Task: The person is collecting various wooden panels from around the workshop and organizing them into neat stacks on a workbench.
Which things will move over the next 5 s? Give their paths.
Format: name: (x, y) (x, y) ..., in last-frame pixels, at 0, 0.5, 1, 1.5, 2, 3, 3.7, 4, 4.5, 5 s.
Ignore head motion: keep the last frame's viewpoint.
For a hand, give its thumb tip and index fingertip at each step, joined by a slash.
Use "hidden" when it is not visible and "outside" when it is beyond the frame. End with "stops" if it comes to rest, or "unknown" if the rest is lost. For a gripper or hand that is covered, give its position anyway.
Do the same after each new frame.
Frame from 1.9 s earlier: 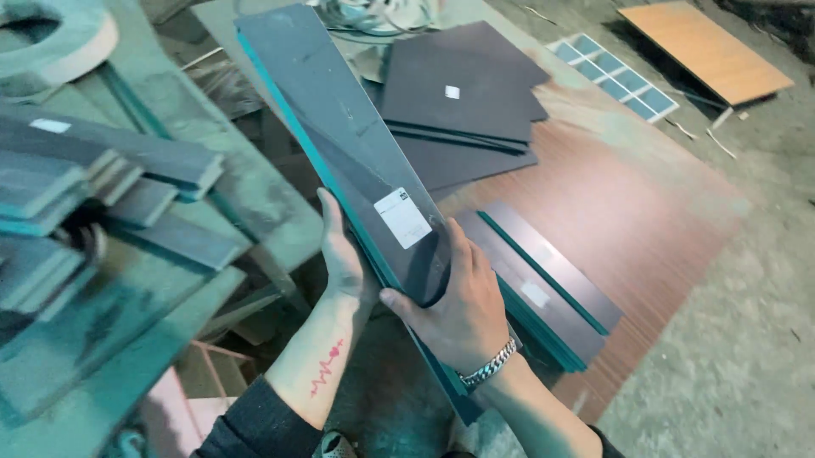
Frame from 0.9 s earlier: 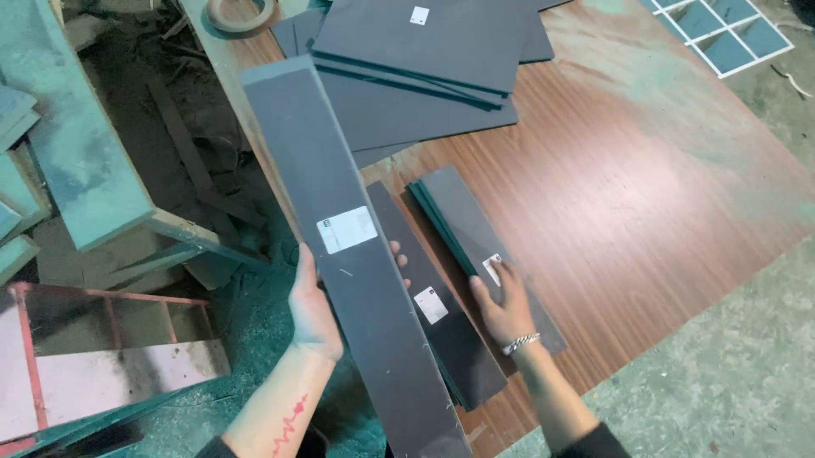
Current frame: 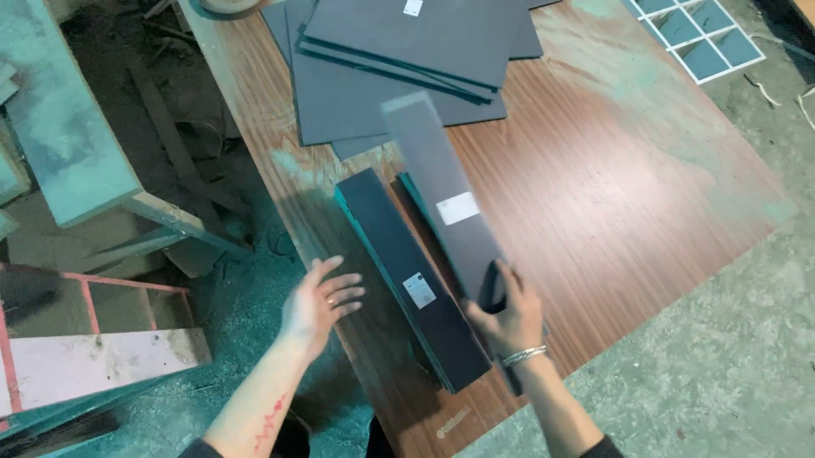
long dark gray labeled panel: (458, 223) (484, 229) (414, 265) (406, 267) stops
short dark gray labeled panel: hidden hidden hidden outside outside outside outside (52, 225) (472, 240) (451, 253)
left hand: (319, 261)/(342, 258) (270, 286)/(294, 284) (271, 288)/(295, 287) (136, 254)/(154, 244) outside outside outside (91, 242)/(119, 211) (235, 277)/(249, 269) (108, 241)/(123, 234)
right hand: (463, 308)/(495, 263) (487, 294)/(511, 260) (421, 338)/(438, 302) (305, 277)/(331, 227) outside outside (59, 318)/(74, 235) (205, 302)/(220, 227) (472, 283)/(502, 248) (420, 211)/(442, 182)

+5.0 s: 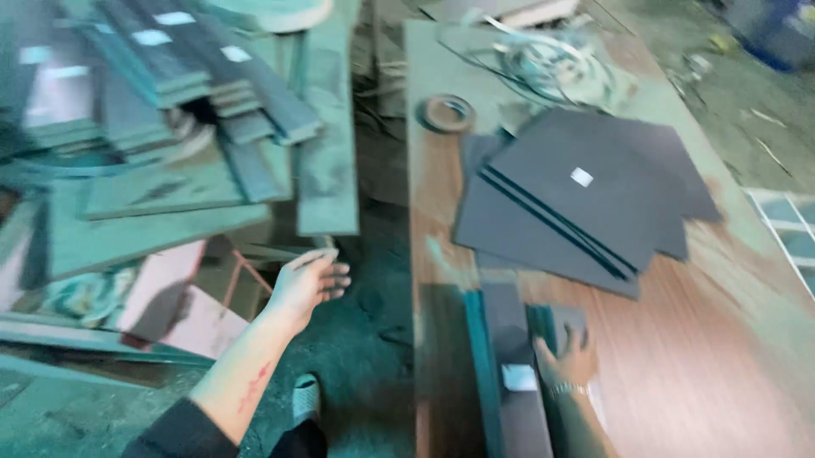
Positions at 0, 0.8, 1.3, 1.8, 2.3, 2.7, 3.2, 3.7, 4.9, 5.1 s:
dark gray panel with off-center label: (150, 38) (155, 48) (135, 54) (292, 195) (464, 274) (599, 397) (596, 404) stops
long dark gray labeled panel: hidden hidden (113, 68) (256, 163) (406, 263) (451, 332) (495, 335) (578, 376) (524, 402) (523, 403)
left hand: (333, 254)/(338, 252) (73, 77)/(88, 76) (60, 26)/(111, 63) (246, 197)/(328, 191) (411, 254)/(431, 246) (441, 307)/(475, 306) (475, 309)/(530, 324) (551, 364)/(537, 347) (468, 343)/(468, 340) (457, 334)/(458, 332)
right hand: (535, 339)/(564, 323) (146, 102)/(194, 60) (148, 127)/(205, 99) (297, 318)/(353, 246) (450, 392)/(509, 346) (572, 455)/(612, 434) (539, 398)/(566, 364) (548, 431)/(615, 389) (500, 445)/(547, 405) (495, 438)/(542, 389)

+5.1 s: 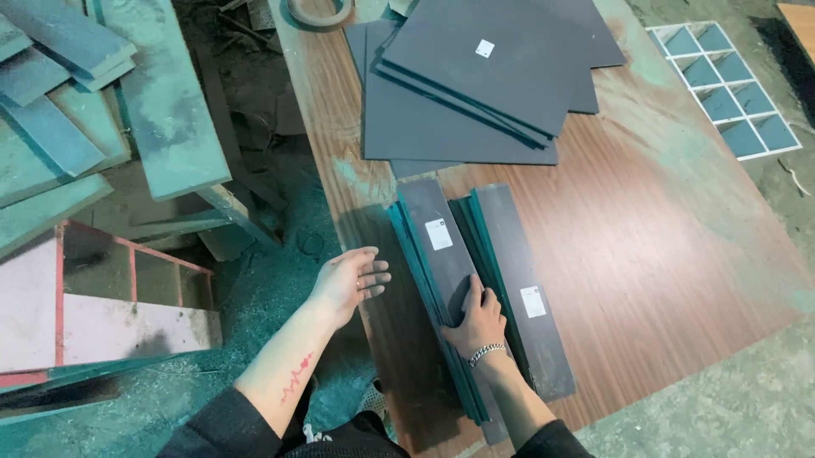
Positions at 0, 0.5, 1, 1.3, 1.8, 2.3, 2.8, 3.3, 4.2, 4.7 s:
dark gray panel with off-center label: (527, 286) (527, 286) (527, 286) (527, 286) (527, 286) (527, 286) (527, 286) (523, 291) (619, 254) (618, 254)
scuffed dark gray labeled panel: outside outside outside outside outside (171, 255) (304, 312) (404, 304) (516, 280) (554, 274)
left hand: (369, 253)/(373, 251) (215, 166)/(230, 156) outside outside outside (127, 257)/(154, 239) (287, 344)/(303, 306) (393, 352)/(397, 321) (527, 314)/(518, 289) (548, 306)/(522, 282)
right hand: (439, 334)/(473, 278) (374, 263)/(422, 216) outside outside outside/(40, 178) (232, 382)/(264, 317) (362, 363)/(396, 316) (498, 290)/(514, 256) (571, 272)/(559, 247) (572, 346)/(583, 252)

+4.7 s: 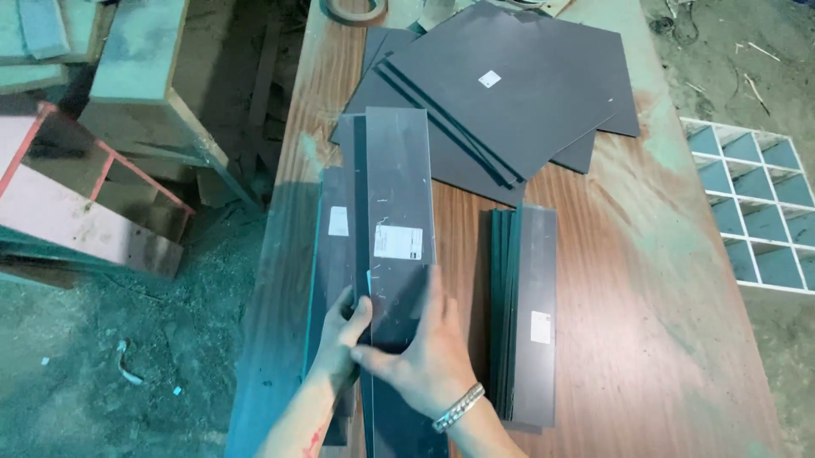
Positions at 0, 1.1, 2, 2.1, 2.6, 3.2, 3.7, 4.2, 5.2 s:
dark gray panel with off-center label: (537, 312) (537, 312) (537, 312) (537, 312) (539, 310) (526, 301) (511, 295) hidden hidden
scuffed dark gray labeled panel: (401, 280) (382, 286) stops
long dark gray labeled panel: (354, 191) (162, 271) (554, 323) (587, 333) (591, 332) (532, 293) (532, 293) (532, 293) hidden
long dark gray labeled panel: hidden hidden (377, 292) (390, 286) (414, 285) (387, 282) (377, 285) (515, 316) (537, 328)
scuffed dark gray labeled panel: hidden hidden hidden hidden hidden hidden (338, 267) (393, 286) (548, 304)
left hand: (367, 303)/(380, 283) (216, 279)/(234, 263) (359, 292)/(350, 294) (373, 294)/(373, 304) (398, 299)/(402, 305) (372, 294)/(380, 293) (345, 286)/(354, 281) (374, 286)/(368, 282) (552, 278)/(514, 283)
right hand: (358, 346)/(434, 267) (360, 271)/(368, 262) (534, 354)/(577, 330) (563, 351)/(602, 333) (555, 305)/(556, 310) (499, 295)/(549, 271) (373, 313)/(395, 289) (536, 327)/(525, 346) (552, 327)/(555, 319)

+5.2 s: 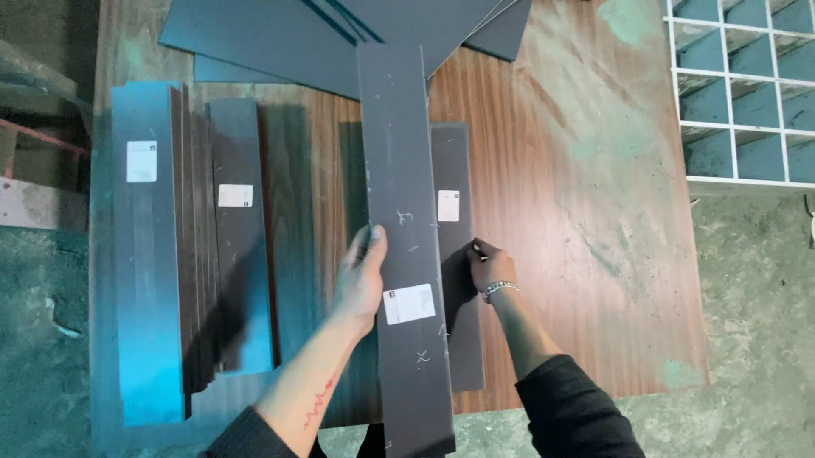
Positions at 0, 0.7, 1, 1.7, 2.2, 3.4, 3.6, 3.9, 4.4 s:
scuffed dark gray labeled panel: (405, 248) (457, 251) (460, 250) hidden hidden hidden hidden hidden hidden
left hand: (392, 219)/(377, 221) (417, 268)/(380, 255) (411, 266)/(379, 253) outside outside outside outside outside outside
right hand: (471, 253)/(478, 242) (463, 251)/(480, 240) (477, 248)/(488, 246) outside outside outside outside outside outside

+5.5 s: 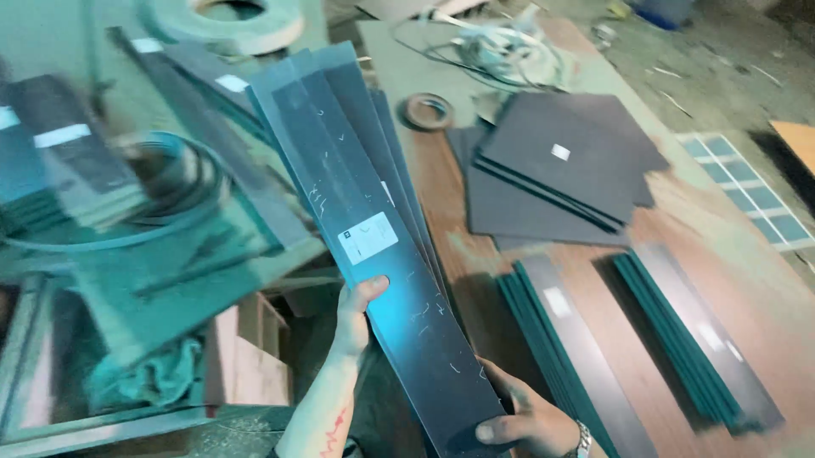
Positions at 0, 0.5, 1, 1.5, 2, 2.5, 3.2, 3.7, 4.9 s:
scuffed dark gray labeled panel: (382, 267) (700, 400) outside (606, 350) (730, 353) (730, 353) (730, 353) hidden hidden
dark gray panel with white squiggles: hidden hidden (643, 400) (532, 391) (649, 349) (688, 336) (624, 362) (634, 338) hidden
long dark gray labeled panel: hidden hidden hidden hidden hidden hidden (662, 372) (641, 360) (628, 322)
long dark gray labeled panel: hidden hidden hidden (539, 325) (651, 301) (662, 201) (604, 239) (599, 226) (606, 332)
left hand: (381, 279)/(386, 252) (692, 455)/(636, 377) (674, 425)/(621, 397) (557, 435)/(518, 401) (660, 395)/(624, 366) (681, 366)/(640, 339) (661, 358)/(607, 364) (636, 355)/(626, 364) (626, 339)/(591, 344)
right hand: (482, 421)/(452, 362) outside outside/(798, 457) (606, 402)/(613, 375) (719, 417)/(669, 358) (724, 417)/(694, 346) (632, 356)/(628, 346) (641, 349)/(620, 351) (636, 339)/(615, 339)

